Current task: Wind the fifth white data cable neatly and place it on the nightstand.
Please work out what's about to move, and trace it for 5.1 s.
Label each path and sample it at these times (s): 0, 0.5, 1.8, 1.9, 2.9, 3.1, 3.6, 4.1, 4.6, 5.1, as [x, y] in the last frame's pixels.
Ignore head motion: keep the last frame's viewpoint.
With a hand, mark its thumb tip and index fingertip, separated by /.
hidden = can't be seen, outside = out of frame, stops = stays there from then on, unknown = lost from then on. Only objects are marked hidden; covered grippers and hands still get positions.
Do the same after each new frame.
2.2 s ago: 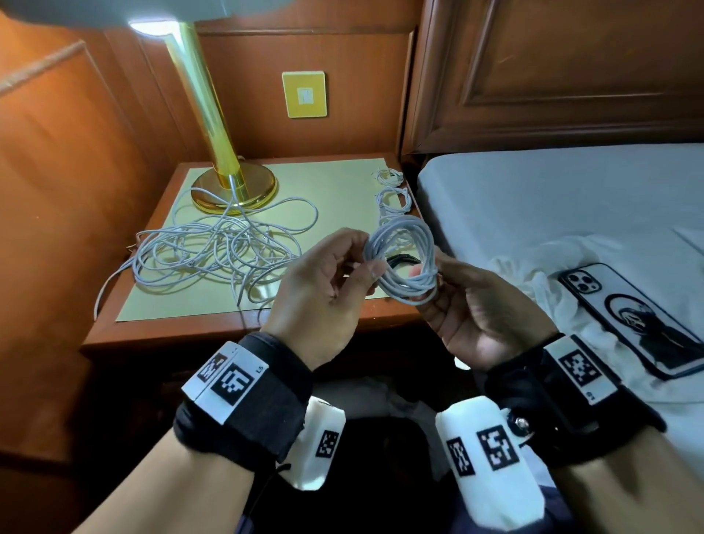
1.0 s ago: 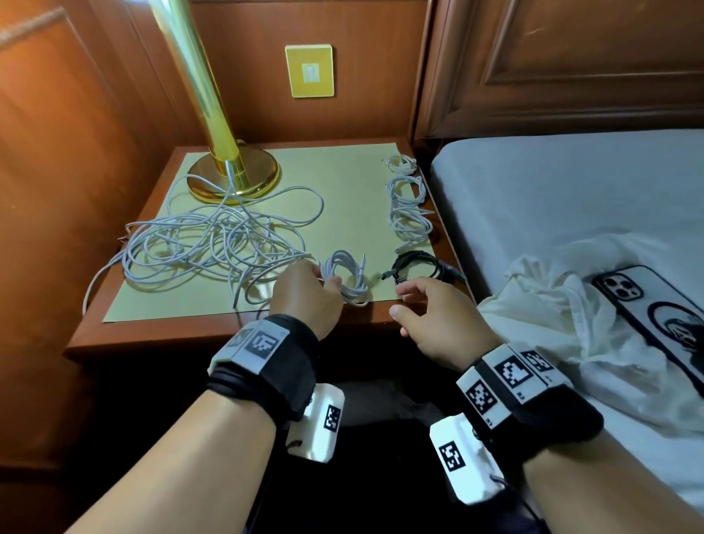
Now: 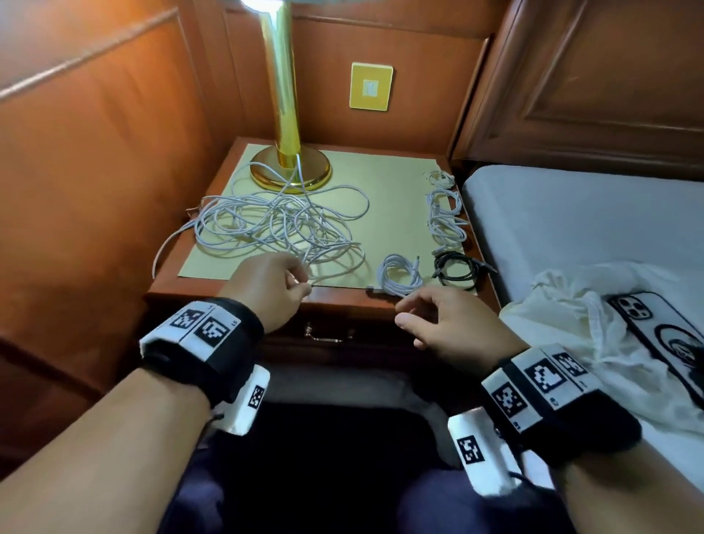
white USB data cable: hidden [274, 266] [229, 304] [230, 310] [282, 227] [270, 248] [255, 246] [300, 260] [344, 240] [267, 244]
left hand: [310, 283]/[307, 284] [252, 260]/[244, 256] [185, 298]/[206, 292] [194, 305]/[212, 303] [253, 328]/[258, 288] [248, 314]/[248, 275] [286, 300]/[283, 227] [286, 281]/[290, 236] [267, 246]/[274, 247] [274, 217]/[273, 217]
right hand: [395, 317]/[395, 314] [289, 277]/[308, 255] [228, 206]/[251, 242] [216, 242]/[248, 262] [291, 194]/[307, 214] [290, 214]/[317, 221] [236, 283]/[260, 286] [310, 214]/[313, 230] [346, 217]/[356, 209] [283, 279]/[274, 223]

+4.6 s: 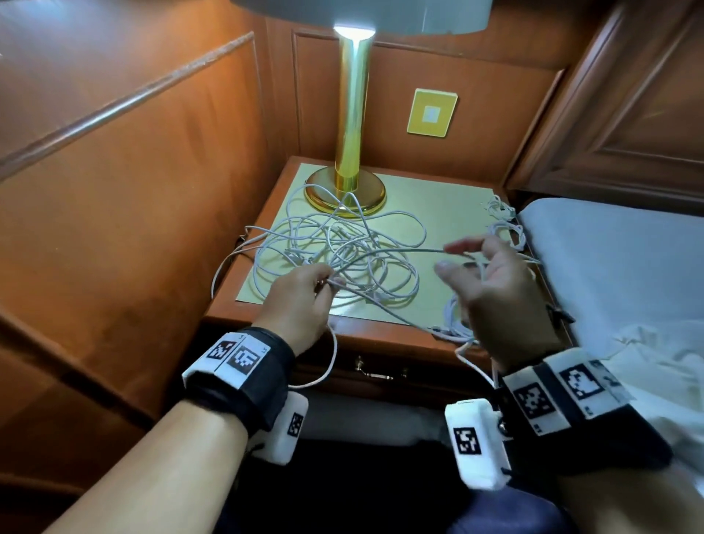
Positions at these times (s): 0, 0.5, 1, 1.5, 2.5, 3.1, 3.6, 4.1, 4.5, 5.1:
white USB data cable: [424, 281] [342, 280] [403, 260] [424, 259] [494, 253] [454, 269] [457, 264] [450, 266] [434, 267] outside
left hand: [333, 278]/[339, 279] [354, 253]/[352, 253] [336, 300]/[346, 292] [345, 269]/[353, 278] [318, 255]/[286, 221] [343, 266]/[347, 266] [318, 212]/[324, 218] [317, 223]/[319, 213] [299, 168]/[311, 155] outside
right hand: [437, 260]/[446, 251] [355, 319]/[349, 257] [415, 239]/[401, 260] [439, 234]/[428, 260] [541, 219]/[513, 254] [475, 248]/[485, 275] [485, 256]/[486, 279] [475, 255]/[476, 279] [449, 256]/[450, 274] outside/[365, 484]

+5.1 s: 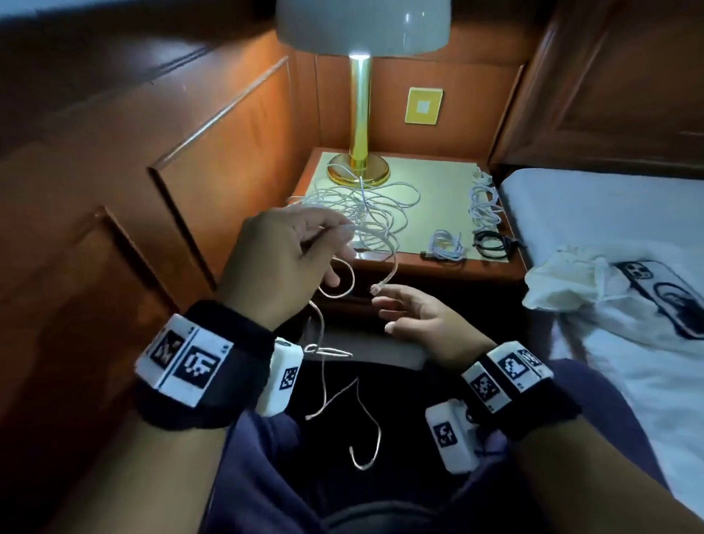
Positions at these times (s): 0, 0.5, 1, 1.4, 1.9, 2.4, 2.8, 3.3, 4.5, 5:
white USB data cable: [324, 314] [373, 336] [379, 322] [403, 375] [395, 383] [398, 395] [399, 389] [400, 375] [398, 376] [427, 309]
left hand: [350, 220]/[361, 227] [364, 327]/[365, 349] [356, 333]/[368, 337] [410, 357]/[413, 361] [387, 333]/[385, 356] [391, 333]/[399, 357] [386, 327]/[397, 342] [387, 329]/[389, 340] [377, 323]/[366, 333] [368, 318]/[371, 323]
right hand: [384, 329]/[369, 290] [515, 320]/[519, 327] [568, 288]/[548, 280] [424, 357]/[409, 370] [424, 378]/[400, 340] [429, 361]/[428, 363] [432, 356]/[413, 355] [443, 341]/[434, 347] [421, 348]/[405, 346] [478, 307]/[473, 317]

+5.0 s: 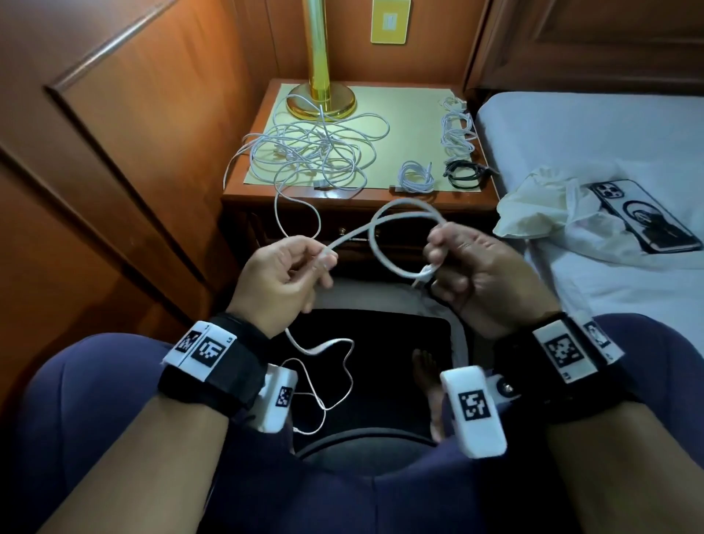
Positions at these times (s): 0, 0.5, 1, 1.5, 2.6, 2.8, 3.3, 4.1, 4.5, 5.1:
white USB data cable: [387, 237] [421, 228] [377, 274] [368, 284] [371, 286] [374, 288] [374, 292] [368, 284] [367, 286] [435, 218]
left hand: [326, 252]/[330, 257] [336, 273]/[341, 271] [350, 265]/[355, 268] [335, 250]/[353, 254] [319, 247]/[335, 258] [343, 255]/[357, 252] [349, 257]/[360, 249] [352, 254]/[340, 284] [354, 250]/[335, 286] [277, 229]/[282, 229]
right hand: [441, 230]/[435, 239] [456, 221]/[439, 239] [392, 271]/[388, 296] [393, 263]/[398, 289] [395, 266]/[392, 288] [394, 267]/[392, 290] [382, 259]/[386, 297] [382, 258]/[378, 292] [389, 248]/[385, 289] [477, 207]/[470, 236]

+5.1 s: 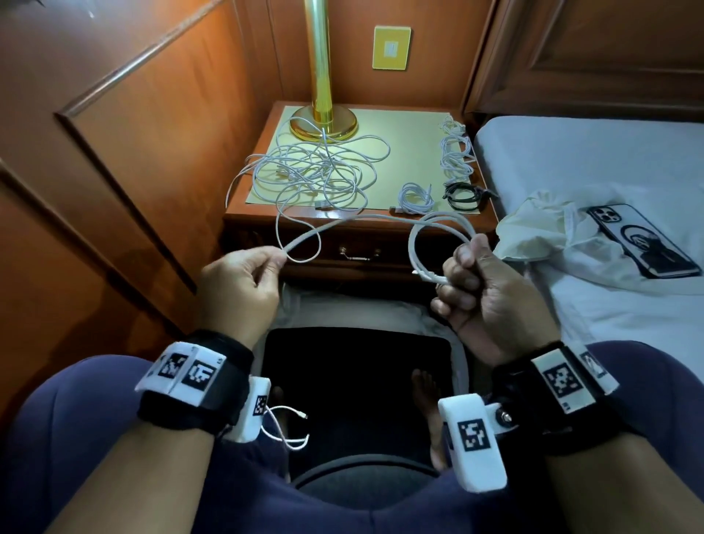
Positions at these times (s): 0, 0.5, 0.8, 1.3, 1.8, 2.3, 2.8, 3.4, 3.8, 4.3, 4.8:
white USB data cable: [435, 244] [390, 291] [375, 312] [367, 320] [370, 321] [373, 322] [373, 313] [367, 316] [372, 306] [374, 295] [393, 281]
left hand: [278, 253]/[282, 251] [369, 310]/[374, 316] [350, 283]/[350, 286] [355, 293]/[345, 309] [354, 305]/[346, 320] [350, 292]/[354, 293] [362, 294]/[371, 292] [341, 286]/[353, 286] [359, 297]/[372, 287] [364, 315]/[378, 287] [333, 259]/[346, 261]
right hand: [477, 234]/[470, 263] [395, 291]/[399, 319] [385, 293]/[396, 328] [373, 293]/[376, 325] [384, 288]/[399, 329] [391, 281]/[413, 321] [386, 279]/[388, 320] [388, 276]/[407, 318] [387, 268]/[379, 315] [388, 266]/[389, 303] [426, 252]/[433, 292]

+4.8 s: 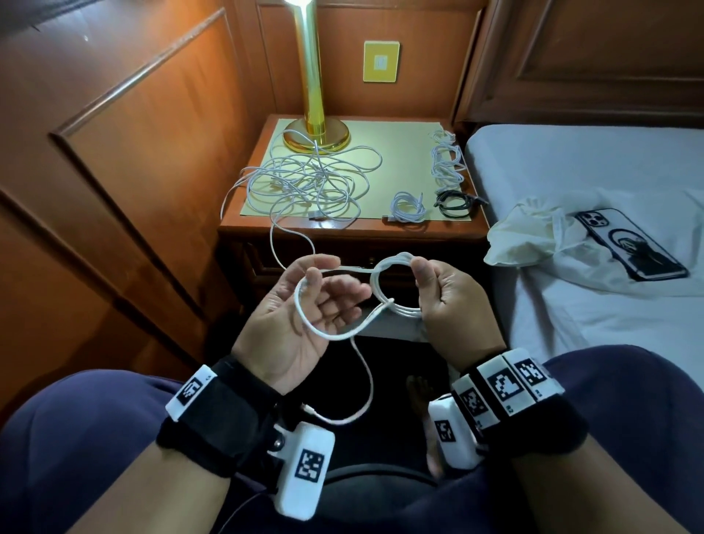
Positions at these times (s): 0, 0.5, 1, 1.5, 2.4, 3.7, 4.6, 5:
white USB data cable: [383, 290] [465, 264] [477, 251] [422, 277] [385, 330] [386, 318] [457, 263] [404, 302]
left hand: [324, 270]/[336, 271] [303, 283]/[287, 302] [290, 274]/[261, 300] [354, 335]/[359, 343] [305, 280]/[323, 274] [383, 320]/[391, 310] [325, 302]/[332, 304] [390, 342]/[393, 347]
right hand: [415, 261]/[424, 300] [509, 231]/[495, 267] [523, 230]/[513, 264] [443, 265]/[433, 297] [391, 303]/[409, 345] [407, 284]/[405, 331] [487, 253]/[492, 280] [412, 296]/[407, 327]

